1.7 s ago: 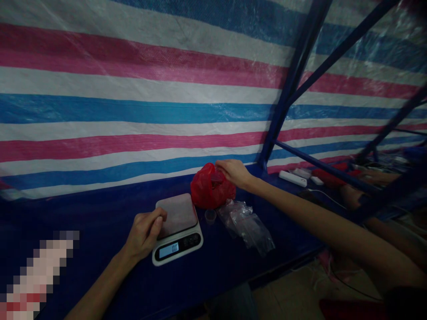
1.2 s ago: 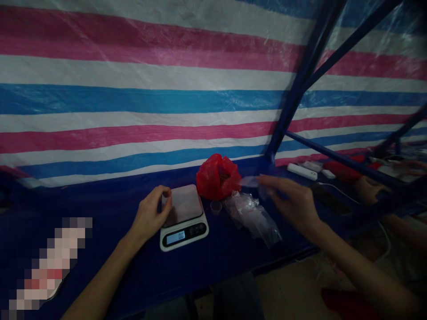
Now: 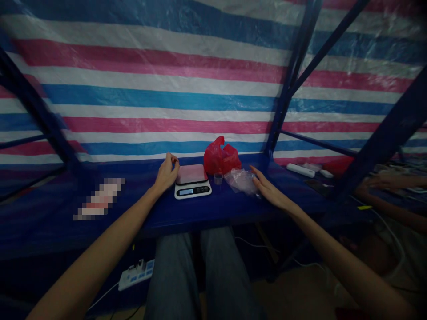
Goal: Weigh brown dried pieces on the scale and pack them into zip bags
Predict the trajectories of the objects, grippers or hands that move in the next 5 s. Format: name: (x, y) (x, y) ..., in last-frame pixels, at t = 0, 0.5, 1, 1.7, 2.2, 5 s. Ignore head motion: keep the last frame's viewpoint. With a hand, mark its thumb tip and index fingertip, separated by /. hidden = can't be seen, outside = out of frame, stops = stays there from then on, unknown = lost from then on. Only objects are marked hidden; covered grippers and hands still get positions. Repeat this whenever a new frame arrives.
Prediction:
left hand: (177, 162)/(176, 163) (173, 166)/(171, 168) (172, 159)/(171, 159) (167, 166)/(168, 167) (167, 165)/(167, 166) (171, 164)/(170, 168)
right hand: (253, 177)/(250, 166) (247, 173)/(250, 176) (221, 156)/(224, 158) (228, 156)/(233, 158) (235, 150)/(234, 135) (221, 160)/(217, 161)

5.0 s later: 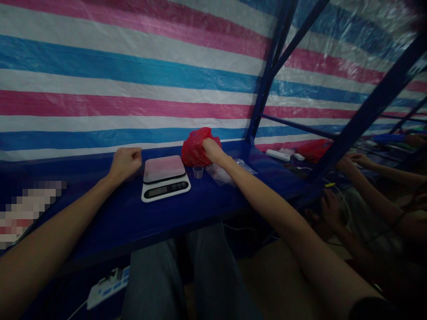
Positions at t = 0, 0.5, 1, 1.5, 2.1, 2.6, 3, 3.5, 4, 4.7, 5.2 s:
red plastic bag: (198, 148) (195, 147) (194, 147) (187, 147) stops
right hand: (201, 149)/(196, 151) (204, 148)/(201, 151) (205, 143)/(200, 144) (217, 139)/(213, 140) (197, 168)/(194, 170) (199, 167)/(195, 172) (192, 169)/(192, 168) (217, 127)/(209, 125) (206, 151)/(198, 149) (217, 141)/(216, 141) (196, 168)/(193, 168)

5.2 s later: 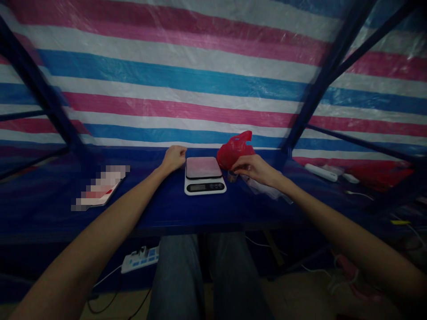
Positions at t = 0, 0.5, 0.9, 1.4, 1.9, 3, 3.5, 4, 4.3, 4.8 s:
right hand: (235, 171)/(231, 171) (237, 165)/(233, 166) (232, 155)/(227, 155) (242, 142)/(238, 141) (251, 158)/(247, 155) (230, 171)/(226, 171) (230, 168)/(225, 165) (245, 146)/(243, 150) (233, 155)/(230, 156) (247, 135)/(243, 136)

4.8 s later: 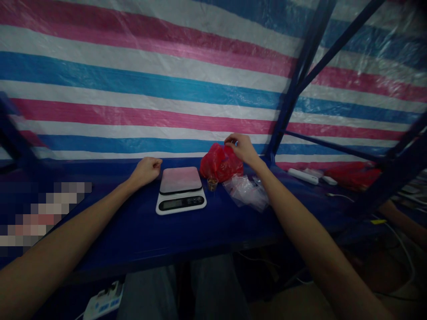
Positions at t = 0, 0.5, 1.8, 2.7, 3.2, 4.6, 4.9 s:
right hand: (228, 143)/(224, 144) (216, 175)/(214, 176) (219, 165)/(214, 165) (223, 155)/(220, 153) (220, 151)/(220, 147) (212, 174)/(210, 174) (212, 180)/(208, 178)

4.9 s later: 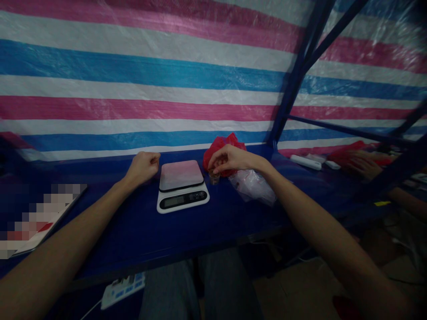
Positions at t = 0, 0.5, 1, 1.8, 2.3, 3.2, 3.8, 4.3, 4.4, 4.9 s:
small clear plastic cup: (215, 178) (215, 178) (208, 172) (206, 171) (207, 163) (200, 158) (225, 185) (207, 173) stops
red plastic bag: (223, 154) (223, 154) (223, 154) (224, 156) (232, 155) (224, 152) stops
left hand: (154, 166)/(153, 169) (154, 166)/(152, 168) (154, 167)/(153, 169) (210, 168)/(210, 156) (210, 164)/(210, 166) (205, 146)/(206, 153) (236, 174)/(233, 185) (209, 160)/(216, 171) (205, 160)/(214, 169) (207, 163)/(216, 168)
right hand: (213, 173)/(209, 171) (210, 176)/(208, 176) (213, 164)/(211, 164) (226, 153)/(224, 154) (237, 136)/(228, 138) (205, 185)/(200, 179) (212, 174)/(205, 175) (213, 155)/(211, 154) (212, 158)/(208, 156) (210, 166)/(206, 164)

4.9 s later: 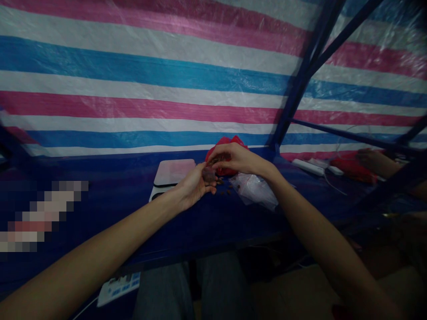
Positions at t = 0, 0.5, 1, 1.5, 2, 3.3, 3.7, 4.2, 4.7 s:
small clear plastic cup: (209, 174) (209, 176) (209, 172) (207, 170) (209, 170) (205, 168) (203, 168) (209, 174) (217, 178)
left hand: (209, 164)/(218, 170) (209, 163)/(220, 170) (207, 160)/(218, 166) (204, 161)/(213, 163) (211, 162)/(215, 162) (203, 154)/(212, 162) (202, 154)/(210, 162) (212, 160)/(218, 168) (222, 167)/(224, 173)
right hand: (212, 168)/(208, 166) (212, 173)/(208, 169) (207, 167)/(204, 164) (211, 160)/(208, 160) (219, 183)/(217, 182) (212, 167)/(214, 167) (214, 154)/(212, 155) (238, 190)/(237, 186) (227, 176)/(221, 175)

